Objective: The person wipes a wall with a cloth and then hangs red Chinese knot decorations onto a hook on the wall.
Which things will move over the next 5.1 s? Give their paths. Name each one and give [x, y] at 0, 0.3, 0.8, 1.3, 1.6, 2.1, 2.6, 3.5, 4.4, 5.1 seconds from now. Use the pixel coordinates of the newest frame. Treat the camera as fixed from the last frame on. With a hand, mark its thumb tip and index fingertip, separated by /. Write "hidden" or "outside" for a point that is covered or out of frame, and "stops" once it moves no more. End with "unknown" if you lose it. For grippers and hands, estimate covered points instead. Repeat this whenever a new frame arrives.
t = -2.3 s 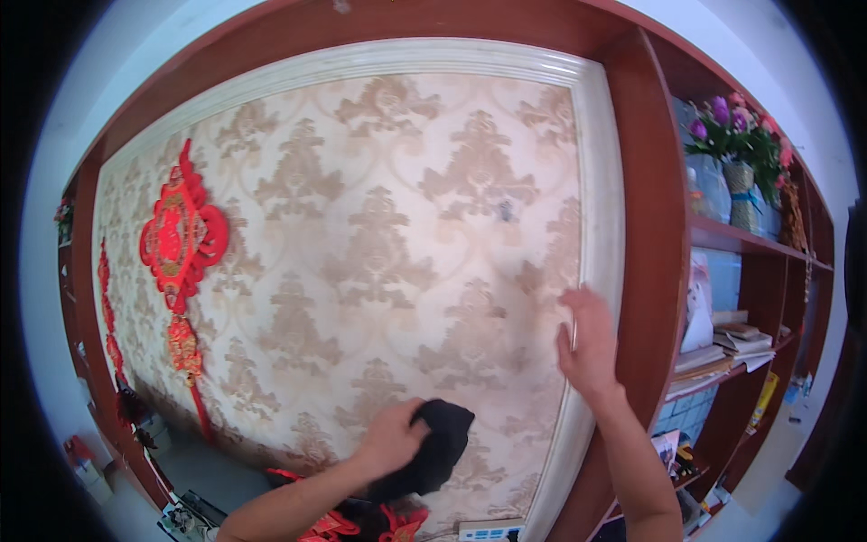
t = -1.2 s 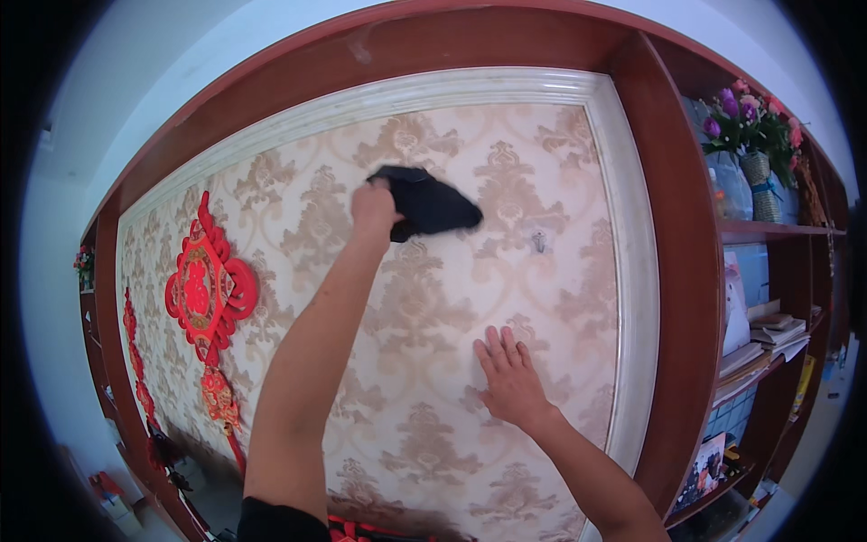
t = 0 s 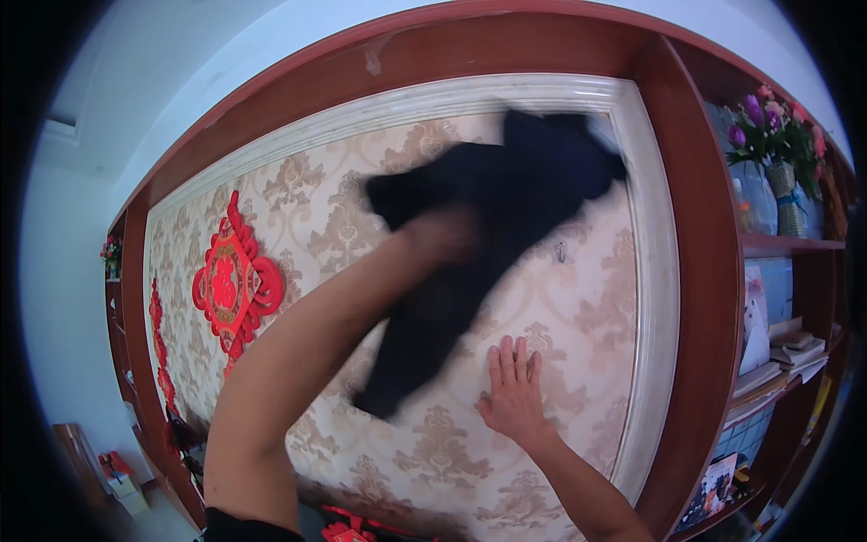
black cloth: [474, 217] [473, 76] [351, 314] [407, 450] [369, 396] [243, 382] [600, 159] [176, 197] [284, 357] [515, 228]
left hand: [499, 235]/[512, 215] [450, 113]/[446, 112] [354, 207]/[350, 208] [383, 338]/[379, 333] [352, 414]/[327, 377] [200, 335]/[202, 334] [535, 103]/[532, 99] [237, 135]/[240, 134] [326, 306]/[317, 281] [378, 408]/[379, 388]
right hand: [490, 396]/[503, 353] [495, 399]/[502, 351] [490, 397]/[504, 347] [401, 452]/[396, 429] [385, 355]/[380, 331] [383, 332]/[392, 300] [430, 378]/[437, 350] [419, 402]/[418, 358] [347, 402]/[335, 381] [479, 239]/[505, 208]

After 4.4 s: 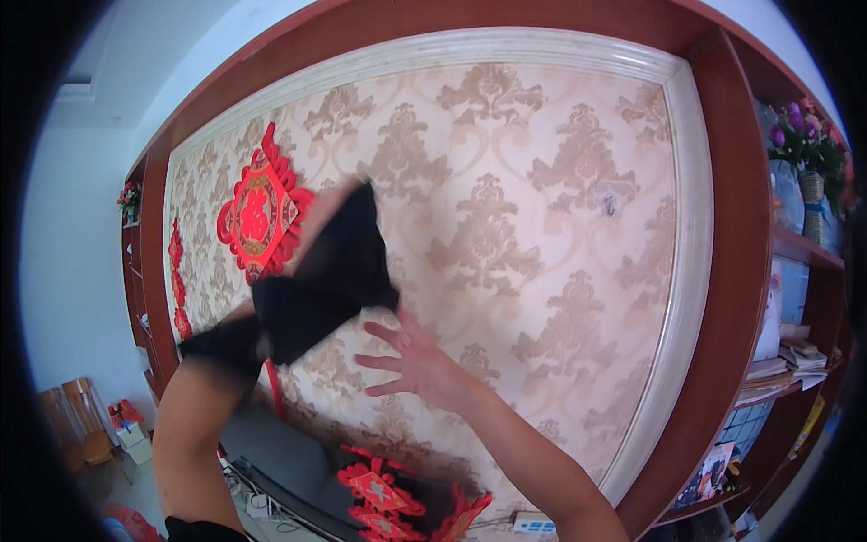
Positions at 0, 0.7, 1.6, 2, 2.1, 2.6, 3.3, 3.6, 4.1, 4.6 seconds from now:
black cloth: [318, 287] [555, 178] [638, 147] [366, 133] [359, 180] [458, 176] [404, 367] [404, 311] [396, 282] [322, 152]
left hand: [368, 234]/[360, 209] [405, 345]/[405, 325] [446, 265]/[432, 231] [447, 266]/[434, 237] [446, 270]/[435, 243] [409, 263]/[390, 244] [368, 347]/[381, 342] [367, 278]/[368, 266] [425, 315]/[433, 279] [372, 128]/[359, 119]
right hand: [387, 333]/[368, 314] [519, 184]/[546, 159] [605, 97]/[640, 104] [361, 165]/[352, 145] [360, 207]/[346, 193] [427, 209]/[418, 193] [413, 311]/[403, 317] [441, 262]/[440, 262] [449, 283]/[439, 244] [435, 290]/[438, 245]

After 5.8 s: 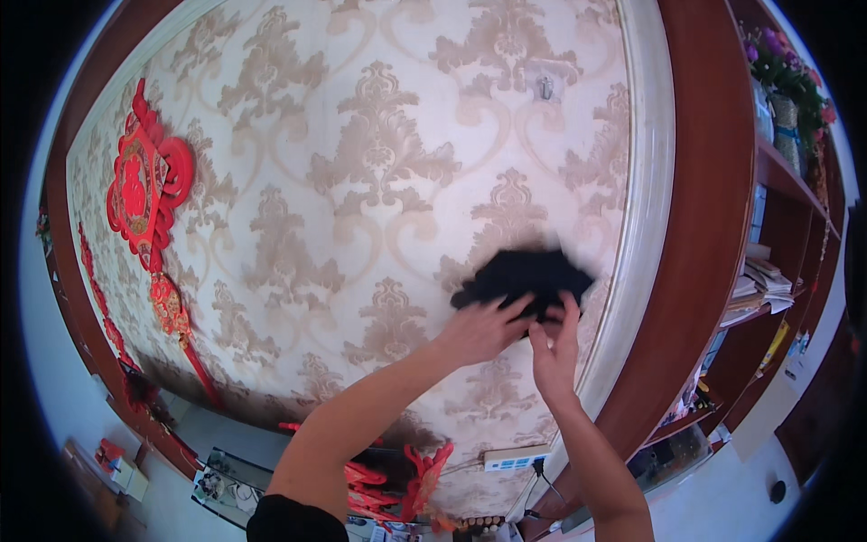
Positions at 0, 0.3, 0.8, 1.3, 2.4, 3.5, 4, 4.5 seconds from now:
black cloth: [526, 282] [364, 293] [487, 358] [486, 227] [582, 253] [380, 302] [290, 265] [254, 298]
left hand: [509, 331]/[526, 312] [384, 323]/[378, 298] [494, 383]/[489, 363] [528, 288]/[542, 255] [575, 280]/[602, 251] [401, 352]/[402, 328] [304, 281]/[292, 263] [265, 302]/[245, 289]
right hand: [534, 333]/[556, 301] [556, 391]/[560, 367] [484, 407]/[484, 390] [549, 369]/[553, 348] [575, 279]/[586, 248] [400, 346]/[388, 318] [315, 279]/[289, 247] [278, 303]/[258, 286]

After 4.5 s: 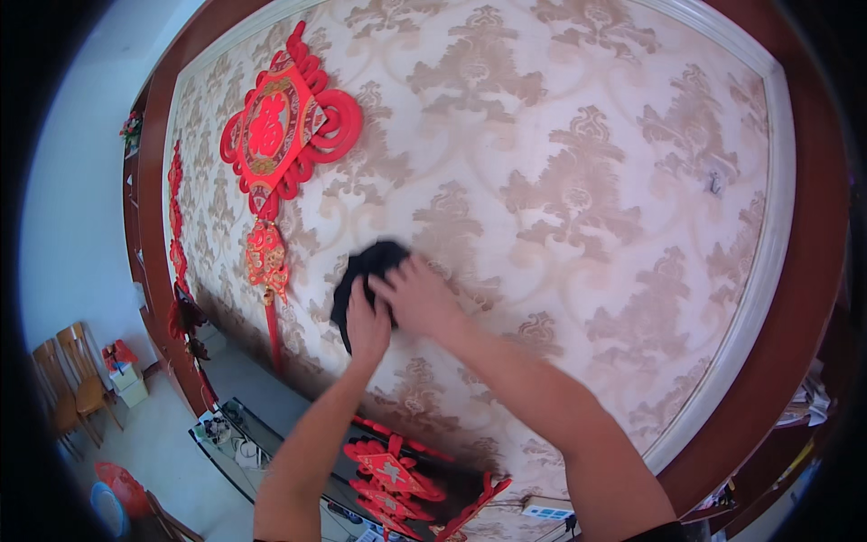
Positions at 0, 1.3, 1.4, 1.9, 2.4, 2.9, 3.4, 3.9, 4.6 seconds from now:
black cloth: [368, 287] [606, 83] [561, 59] [382, 95] [553, 122] [666, 272] [759, 208] [520, 103] [762, 198]
left hand: [379, 296]/[359, 275] [487, 184]/[473, 142] [493, 187]/[477, 142] [490, 193]/[480, 152] [458, 187]/[461, 155] [648, 252]/[670, 226] [651, 258]/[669, 226] [656, 266]/[667, 232] [648, 256]/[670, 225]
right hand: [396, 301]/[378, 277] [584, 84]/[618, 53] [545, 60]/[576, 24] [386, 95]/[375, 73] [564, 135]/[572, 99] [665, 287]/[681, 252] [745, 205]/[766, 186] [525, 107]/[514, 72] [755, 198]/[760, 169]

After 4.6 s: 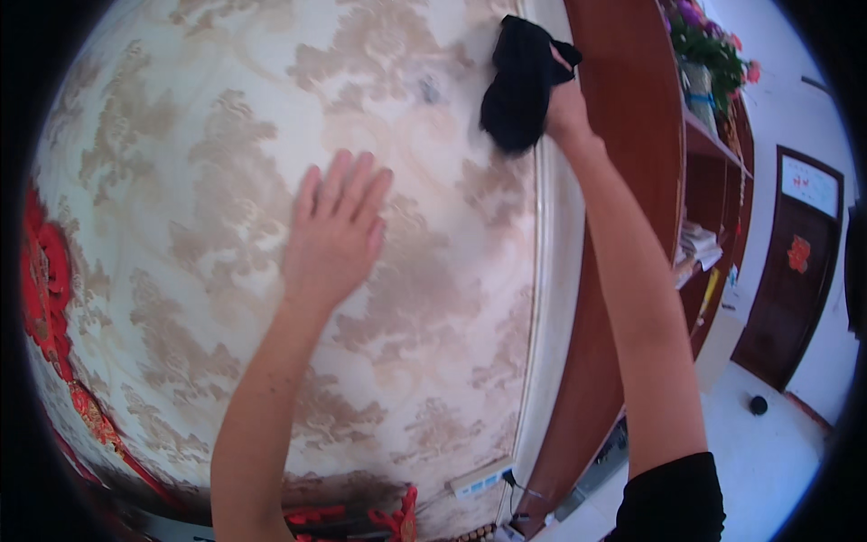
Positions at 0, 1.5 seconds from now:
black cloth: [523, 81] [481, 447]
left hand: [373, 222]/[383, 173] [431, 504]/[414, 482]
right hand: [512, 84]/[511, 49] [473, 443]/[482, 427]

